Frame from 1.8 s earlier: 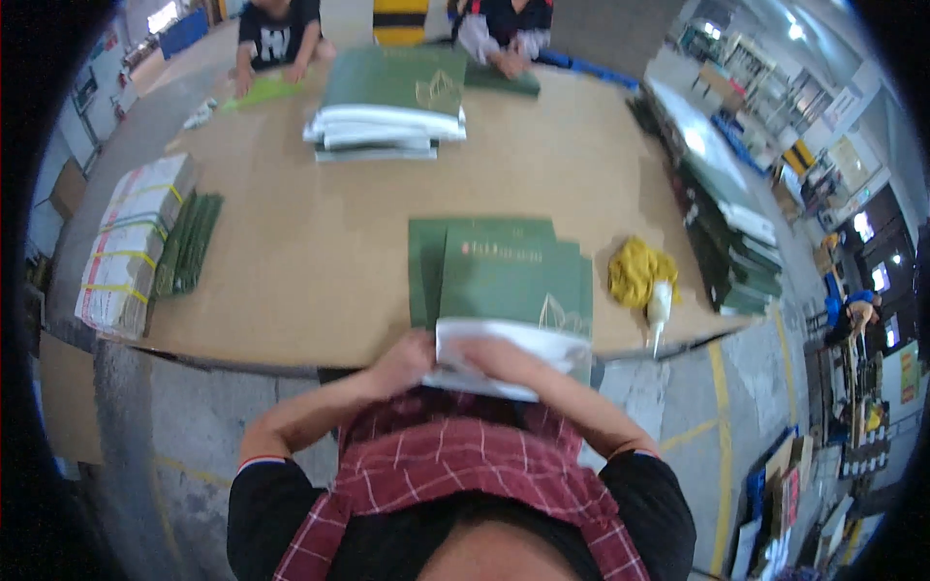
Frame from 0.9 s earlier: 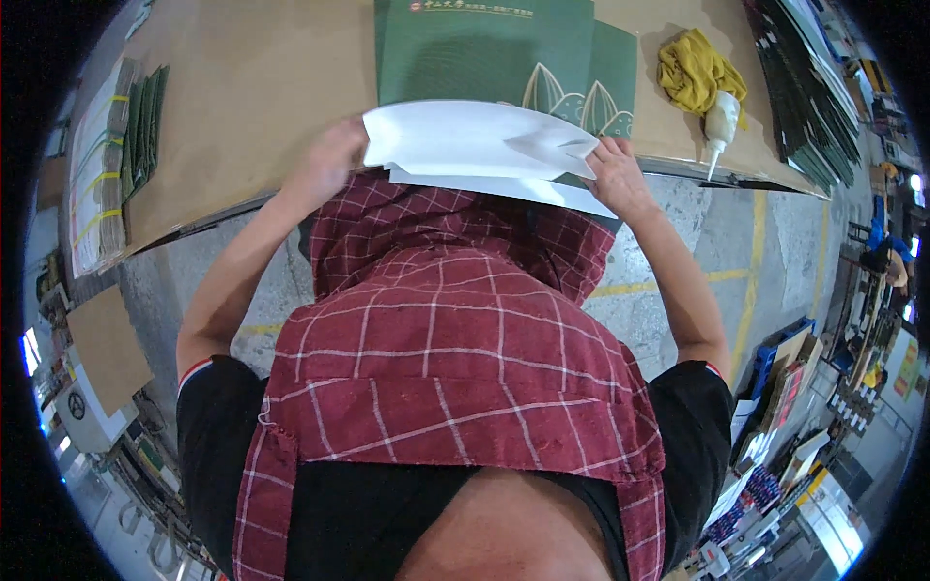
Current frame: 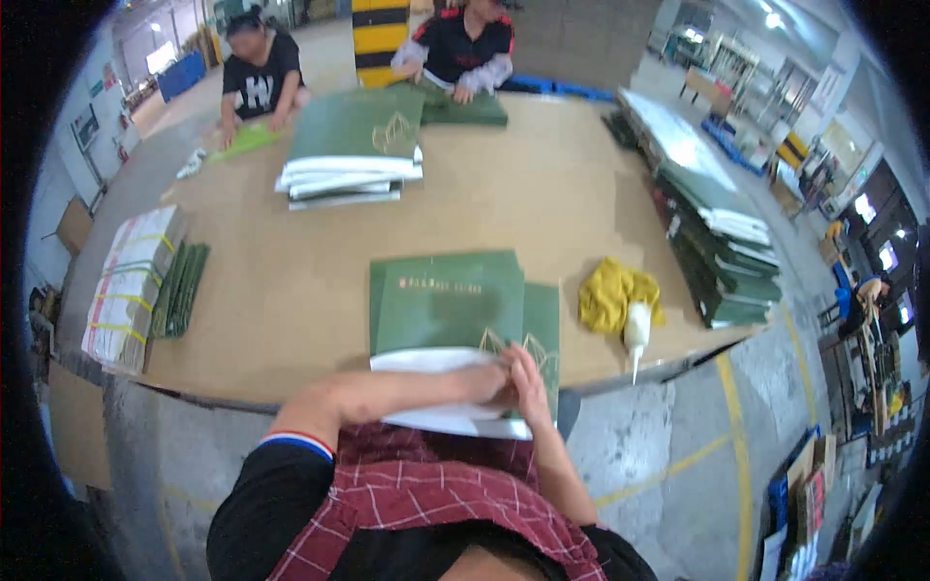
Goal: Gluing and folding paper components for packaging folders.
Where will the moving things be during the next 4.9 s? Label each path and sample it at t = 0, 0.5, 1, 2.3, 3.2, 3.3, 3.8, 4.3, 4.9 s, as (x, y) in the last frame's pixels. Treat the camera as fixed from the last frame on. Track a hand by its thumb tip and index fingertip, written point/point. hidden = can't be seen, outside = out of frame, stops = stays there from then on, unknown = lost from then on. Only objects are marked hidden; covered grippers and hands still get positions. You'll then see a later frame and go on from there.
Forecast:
green paper bag with white bottom flaps: (448, 334) (449, 338) (448, 348) (463, 314) (459, 314) (461, 314) (477, 328) (485, 341) (479, 338)
left hand: (509, 395)/(513, 387) (504, 416)/(523, 404) (496, 436)/(511, 411) (403, 376)/(408, 361) (388, 347)/(398, 333) (392, 344)/(403, 329) (425, 339)/(433, 316) (434, 344)/(440, 324) (413, 346)/(420, 317)
right hand: (515, 363)/(510, 346) (533, 365)/(527, 349) (497, 381)/(505, 352) (423, 381)/(422, 346) (431, 364)/(431, 358) (433, 364)/(431, 358) (421, 380)/(426, 367) (419, 390)/(416, 377) (520, 381)/(529, 353)

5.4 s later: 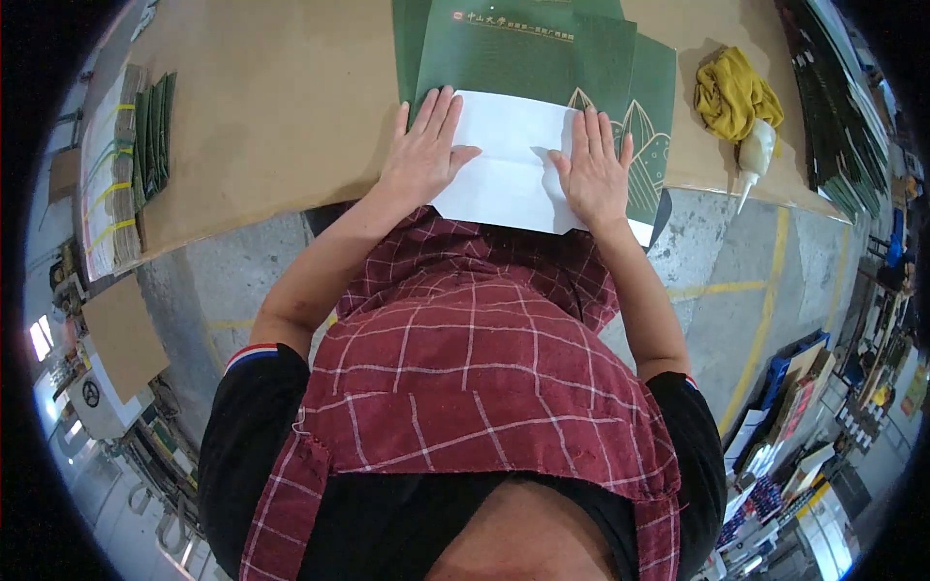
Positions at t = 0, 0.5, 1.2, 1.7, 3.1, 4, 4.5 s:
green paper bag with white bottom flaps: (517, 102) (524, 94) (505, 126) (495, 135) (543, 103) (555, 96) (546, 115)
left hand: (471, 150)/(457, 96) (441, 138)/(434, 117) (478, 197)/(471, 164) (472, 225)/(461, 195) (470, 180)/(462, 127) (487, 157)/(480, 129) (513, 187)/(506, 160)
right hand: (555, 152)/(583, 114) (588, 154)/(614, 123) (532, 155)/(534, 144) (523, 189)/(531, 178) (475, 91)/(490, 51) (504, 150)/(508, 139) (541, 171)/(547, 152)

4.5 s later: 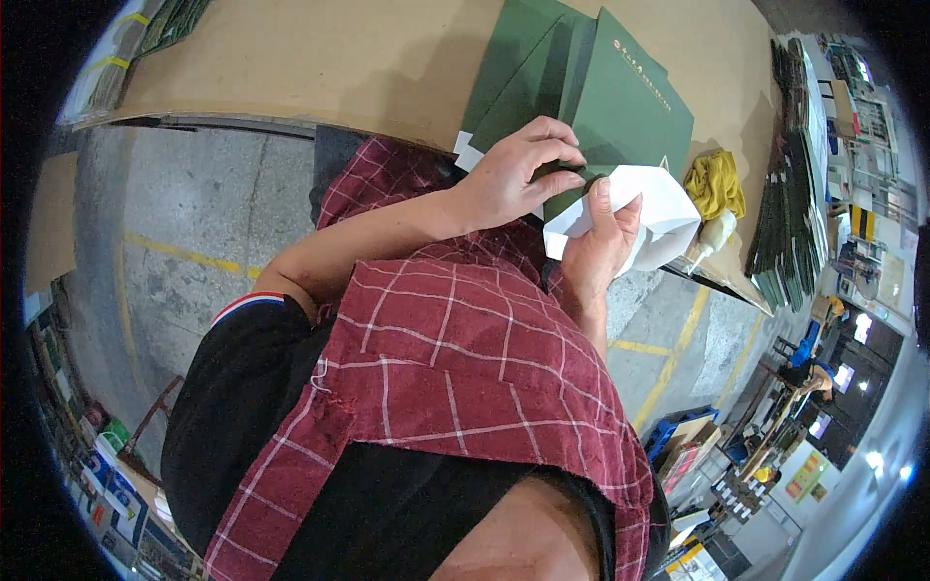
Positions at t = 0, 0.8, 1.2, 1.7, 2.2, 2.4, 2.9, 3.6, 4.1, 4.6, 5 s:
green paper bag with white bottom flaps: (628, 145) (559, 101) (551, 107) (549, 104) (548, 102) (555, 103) (555, 107) (629, 98) (704, 149) (695, 128) (664, 140)
left hand: (575, 185)/(577, 162) (474, 85)/(468, 75) (489, 140)/(508, 94) (489, 136)/(517, 94) (475, 130)/(495, 94) (463, 125)/(485, 94) (455, 119)/(442, 62) (567, 111)/(586, 83) (667, 212)/(691, 182) (660, 191)/(669, 153) (607, 192)/(602, 164)
right hand: (606, 182)/(612, 171) (585, 175)/(607, 149) (564, 165)/(590, 142) (559, 157)/(581, 140) (574, 160)/(587, 144) (583, 171)/(598, 151) (580, 183)/(590, 169) (632, 110)/(611, 91) (725, 205)/(712, 167) (707, 201)/(713, 160) (621, 196)/(626, 162)

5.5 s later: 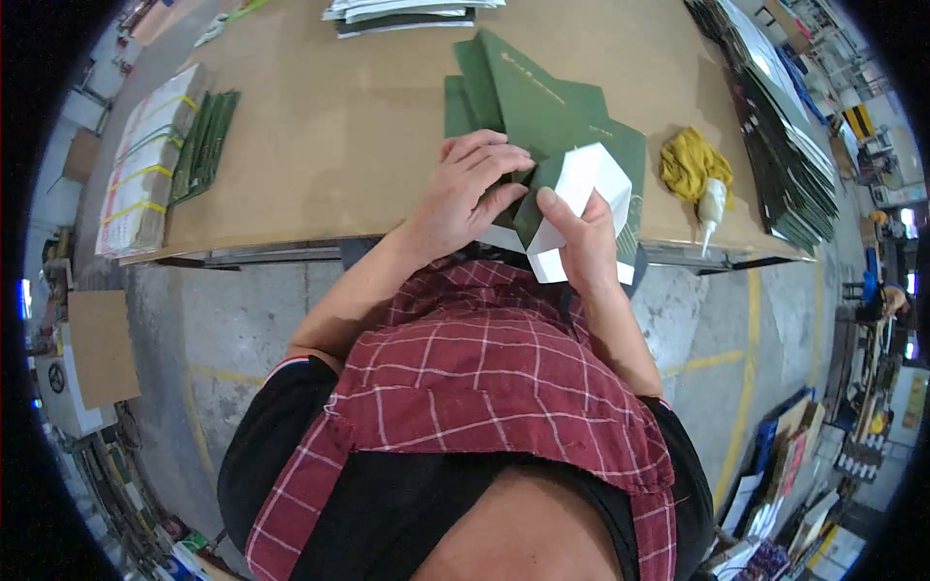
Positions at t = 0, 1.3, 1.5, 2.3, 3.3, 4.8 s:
green paper bag with white bottom flaps: (552, 148) (566, 162) (556, 167) (541, 181) (523, 183) (520, 188)
left hand: (518, 188)/(523, 165) (482, 170)/(468, 147) (504, 191)/(492, 168) (450, 204)/(455, 187) (475, 231)/(472, 187) (486, 264)/(511, 227)
right hand: (548, 189)/(542, 178) (528, 177)/(529, 169) (522, 177)/(526, 177) (662, 214)/(667, 193) (699, 198)/(718, 191) (558, 250)/(555, 224)

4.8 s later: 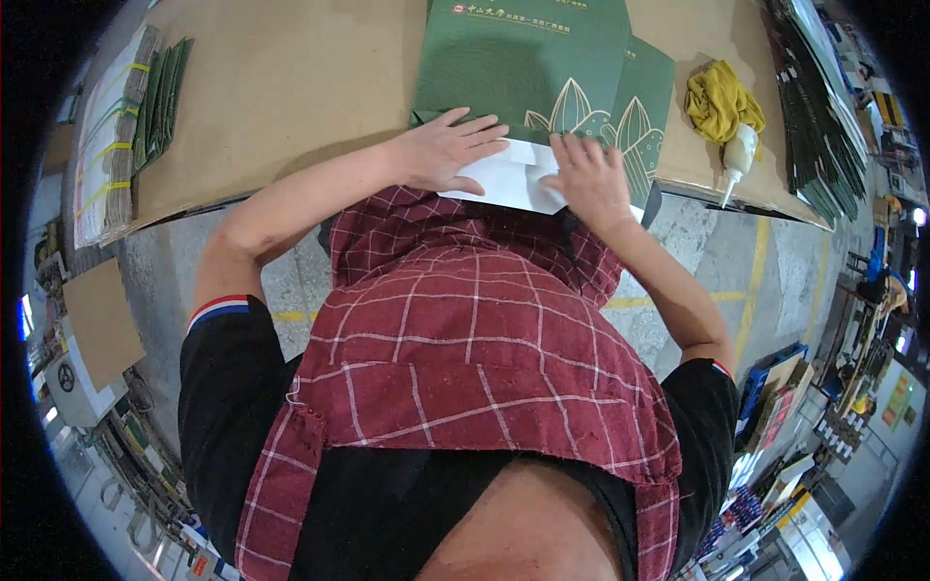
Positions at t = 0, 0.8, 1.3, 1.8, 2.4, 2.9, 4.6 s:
green paper bag with white bottom flaps: (516, 99) (515, 98) (514, 102) (515, 99) (516, 89) (517, 83) (511, 79)
white glue squeeze bottle: (738, 155) (738, 155) (738, 155) (738, 155) (738, 155) (738, 155) (525, 77)
left hand: (475, 185)/(504, 143) (428, 193)/(438, 153) (421, 181)/(432, 157) (433, 160)/(426, 153) (447, 141)/(430, 128) (453, 155)/(463, 132) (435, 163)/(432, 98)
right hand: (560, 170)/(557, 141) (569, 210)/(565, 172) (571, 206)/(568, 181) (575, 193)/(574, 180) (559, 155)/(585, 144) (548, 177)/(545, 145) (497, 97)/(530, 50)

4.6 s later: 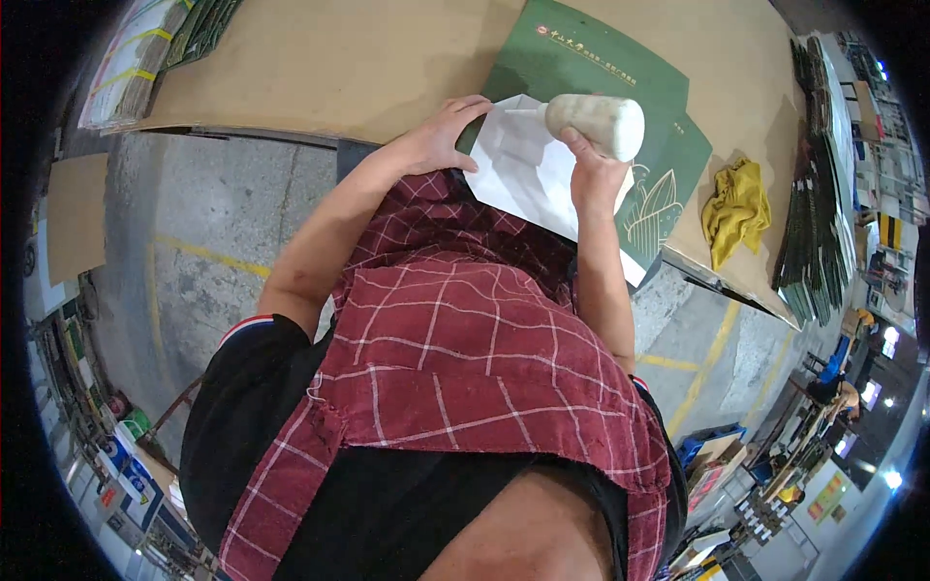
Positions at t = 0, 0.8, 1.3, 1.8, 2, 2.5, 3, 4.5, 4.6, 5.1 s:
white glue squeeze bottle: (591, 122) (586, 121) (583, 118) (586, 122) (667, 161) (687, 212) (679, 217) (554, 151) (555, 152) (565, 169)
left hand: (472, 168)/(491, 105) (471, 168)/(494, 106) (469, 167)/(493, 106) (470, 166)/(492, 108) (467, 167)/(488, 108) (463, 165)/(484, 105) (461, 163)/(484, 105) (461, 148)/(498, 108) stops
right hand: (562, 131)/(603, 99) (549, 127)/(598, 107) (550, 125)/(593, 107) (565, 125)/(596, 110) (666, 165)/(678, 151) (687, 211)/(703, 202) (673, 214)/(695, 208) (547, 151)/(556, 136) (545, 152)/(556, 138) (553, 170)/(565, 152)

